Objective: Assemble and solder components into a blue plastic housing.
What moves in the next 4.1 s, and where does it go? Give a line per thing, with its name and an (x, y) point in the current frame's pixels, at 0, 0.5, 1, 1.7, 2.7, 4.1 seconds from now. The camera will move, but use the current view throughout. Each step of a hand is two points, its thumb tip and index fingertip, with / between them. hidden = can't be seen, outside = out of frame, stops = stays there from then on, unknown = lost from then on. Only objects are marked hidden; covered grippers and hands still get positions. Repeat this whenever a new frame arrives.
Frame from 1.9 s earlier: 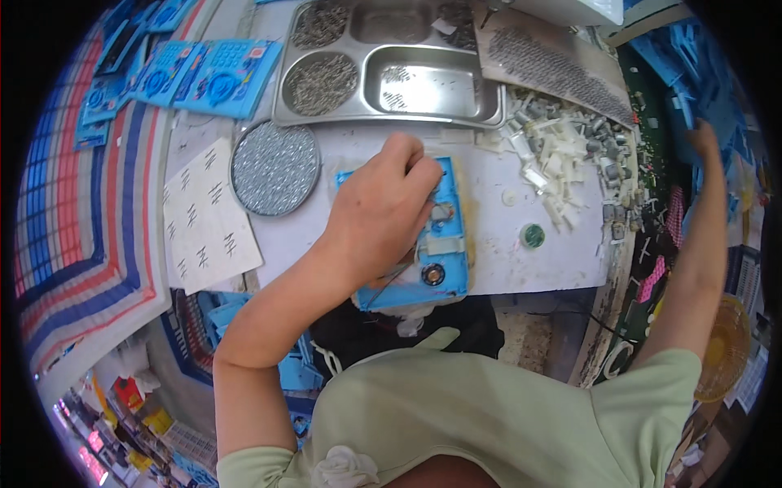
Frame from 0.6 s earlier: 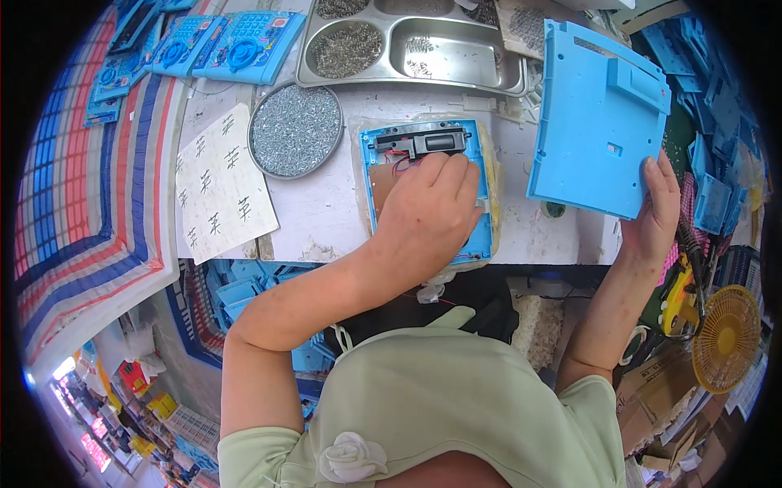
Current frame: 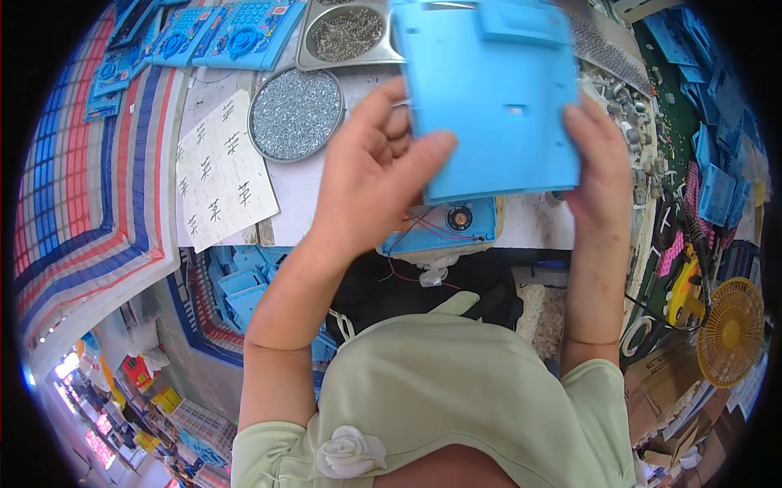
blue plastic back cover: (491, 98) (443, 170) (429, 174) stops
left hand: (436, 138)/(421, 86) (416, 203)/(375, 133) (400, 203)/(369, 147) (394, 223)/(372, 172) (375, 218)/(363, 174) (352, 140)/(351, 141)
right hand: (574, 109)/(559, 82) (495, 190)/(496, 139) (482, 190)/(476, 143) (491, 205)/(472, 157) (435, 106)/(421, 80) (409, 109)/(408, 100)

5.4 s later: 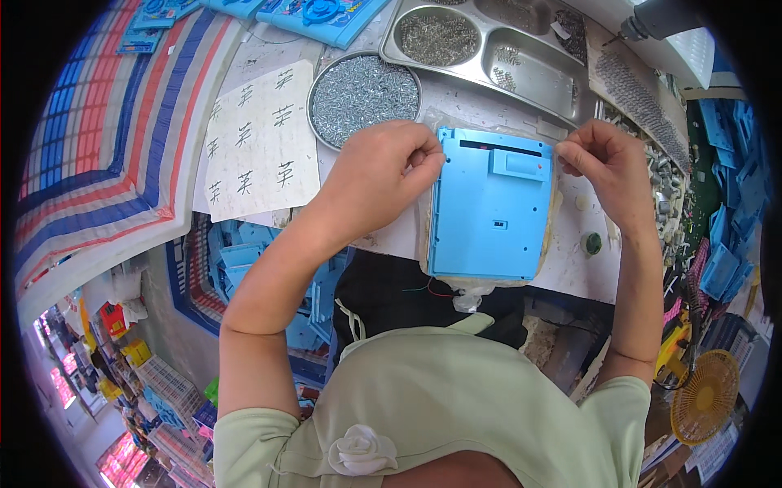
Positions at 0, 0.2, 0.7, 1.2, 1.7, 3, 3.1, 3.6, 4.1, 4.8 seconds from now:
grey electric screwdriver: (662, 17) (662, 17) hidden hidden hidden hidden hidden (654, 37) (671, 259) (672, 258)
left hand: (436, 159)/(429, 154) (441, 156)/(428, 152) (482, 191)/(478, 183) (512, 222)/(519, 216) (467, 215)/(463, 203) (487, 288)/(498, 288) (479, 278)/(489, 278) (465, 212)/(455, 206) (479, 228)/(482, 218) (378, 113)/(373, 99)
right hand: (563, 143)/(570, 151) (561, 144)/(568, 143) (573, 161)/(576, 154) (577, 186)/(576, 171) (539, 148)/(534, 136) (504, 289)/(511, 290) (506, 287)/(505, 285) unknown

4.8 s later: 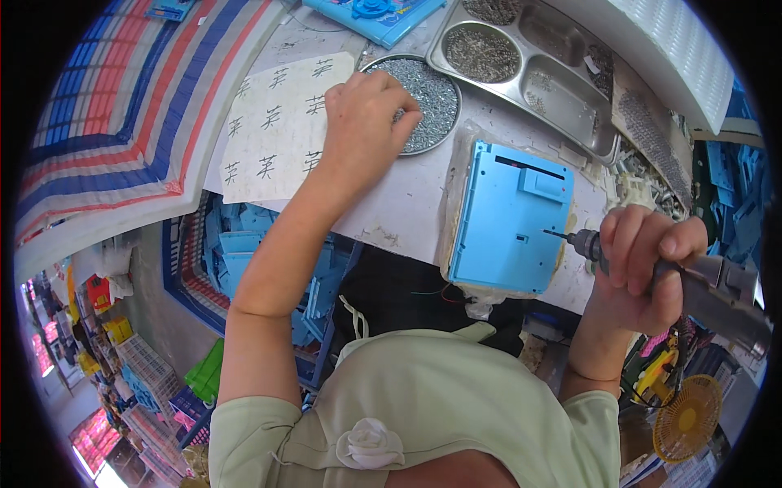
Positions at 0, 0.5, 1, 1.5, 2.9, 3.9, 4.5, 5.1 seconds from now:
grey electric screwdriver: (678, 278) (663, 368) (640, 374) (636, 362) (705, 205) (669, 302) (635, 139) (604, 103)
left hand: (414, 118)/(411, 103) (394, 74)/(392, 69) (498, 216)/(496, 200) (501, 259)/(507, 247) (500, 263)/(509, 252) (505, 259)/(504, 250) (490, 251)/(476, 245) (495, 248)/(481, 246)
right hand: (670, 301)/(670, 243) (619, 372)/(632, 333) (576, 355)/(598, 331) (562, 327)/(587, 316) (684, 209)/(668, 179) (635, 384)/(637, 313) (612, 126)/(579, 101) (506, 98)/(517, 103)

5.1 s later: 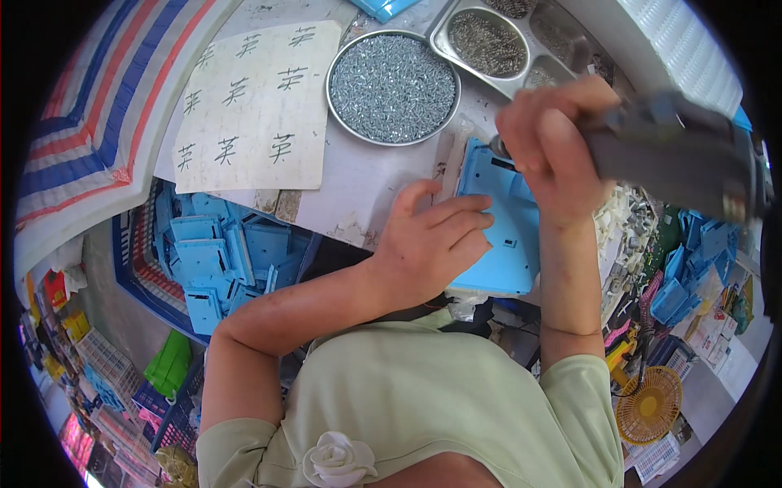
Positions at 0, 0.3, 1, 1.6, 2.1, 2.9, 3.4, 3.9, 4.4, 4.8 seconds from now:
blue plastic back cover: (502, 220) (502, 220) (502, 220) (502, 220) (502, 220) (502, 220) (502, 220) (499, 222) (276, 189) (207, 308)
blue housing with circuit board: hidden hidden hidden hidden hidden hidden hidden (499, 225) (276, 188) (207, 308)
grey electric screwdriver: (648, 149) (639, 218) (643, 368) (569, 364) (612, 401) (510, 439) (676, 348) (673, 333) (676, 353) (703, 305)
left hand: (479, 249)/(467, 249) (480, 251)/(473, 245) (466, 240)/(470, 234) (395, 96)/(387, 93) (444, 224)/(446, 214) (439, 258)/(469, 248) (483, 260)/(524, 247) (489, 251)/(518, 232) (222, 204)/(175, 177) (189, 269)/(190, 269)
right hand: (549, 115)/(551, 118) (531, 181)/(540, 170) (607, 401)/(612, 334) (472, 326)/(502, 302) (574, 416)/(592, 357) (451, 378)/(473, 357) (657, 335)/(660, 303) (645, 315)/(637, 294) (681, 355)/(688, 330) (689, 295)/(685, 258)

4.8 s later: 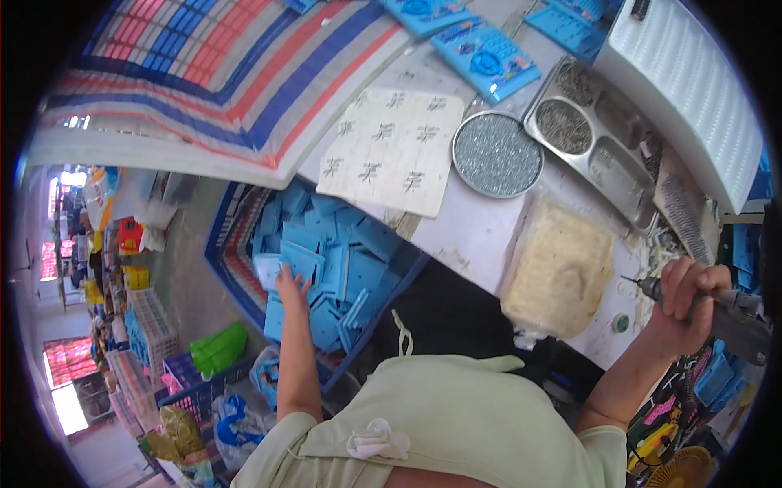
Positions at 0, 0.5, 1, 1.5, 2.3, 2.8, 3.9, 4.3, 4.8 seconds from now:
grey electric screwdriver: (721, 311) (731, 312) (749, 152) (749, 152) (749, 152) (749, 152) (749, 152) (749, 152) hidden
blue housing with circuit board: (485, 59) (486, 59) (636, 157) (565, 271) stops
small round black speaker: hidden hidden hidden hidden hidden hidden (639, 14) (635, 117) (557, 306)
left hand: (285, 266)/(285, 268) (459, 45)/(454, 52) (617, 238)/(631, 205) (518, 336)/(535, 312) (544, 343)/(565, 327) (487, 313)/(491, 308) (489, 311)/(499, 301) (489, 306)/(501, 296) (484, 303)/(501, 294)
right hand: (708, 308)/(704, 278) (703, 320)/(713, 274) (554, 245)/(600, 176) (591, 284)/(594, 297) (559, 358)/(561, 348) (517, 322)/(529, 302) (645, 22)/(646, 17) (698, 48)/(697, 46) (561, 312)/(567, 300)

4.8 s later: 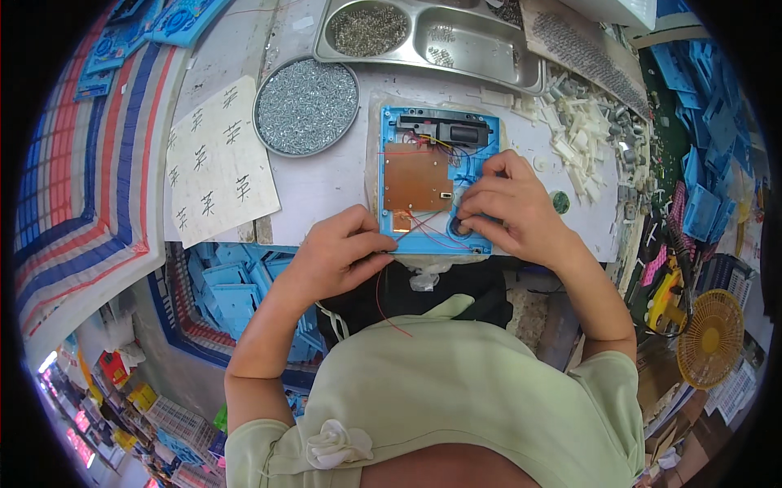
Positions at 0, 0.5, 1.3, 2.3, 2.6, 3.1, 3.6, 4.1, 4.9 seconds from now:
white plastic plunger piece: hidden hidden hidden (510, 240) (504, 247) (563, 227) (520, 213) (547, 229) (475, 200)
left hand: (382, 262)/(391, 245) (382, 263)/(389, 245) (440, 40)/(440, 39) (446, 229)/(441, 218) (452, 225)/(448, 218) (475, 200)/(477, 184) (471, 200)/(467, 190) (477, 198)/(477, 189) (447, 189)/(435, 183)
right hand: (471, 228)/(469, 213) (470, 237)/(469, 225) (558, 156)/(550, 129) (511, 254)/(527, 228) (503, 264)/(521, 245) (576, 239)/(562, 217) (521, 228)/(528, 202) (547, 244)/(557, 219) (496, 217)/(498, 200)

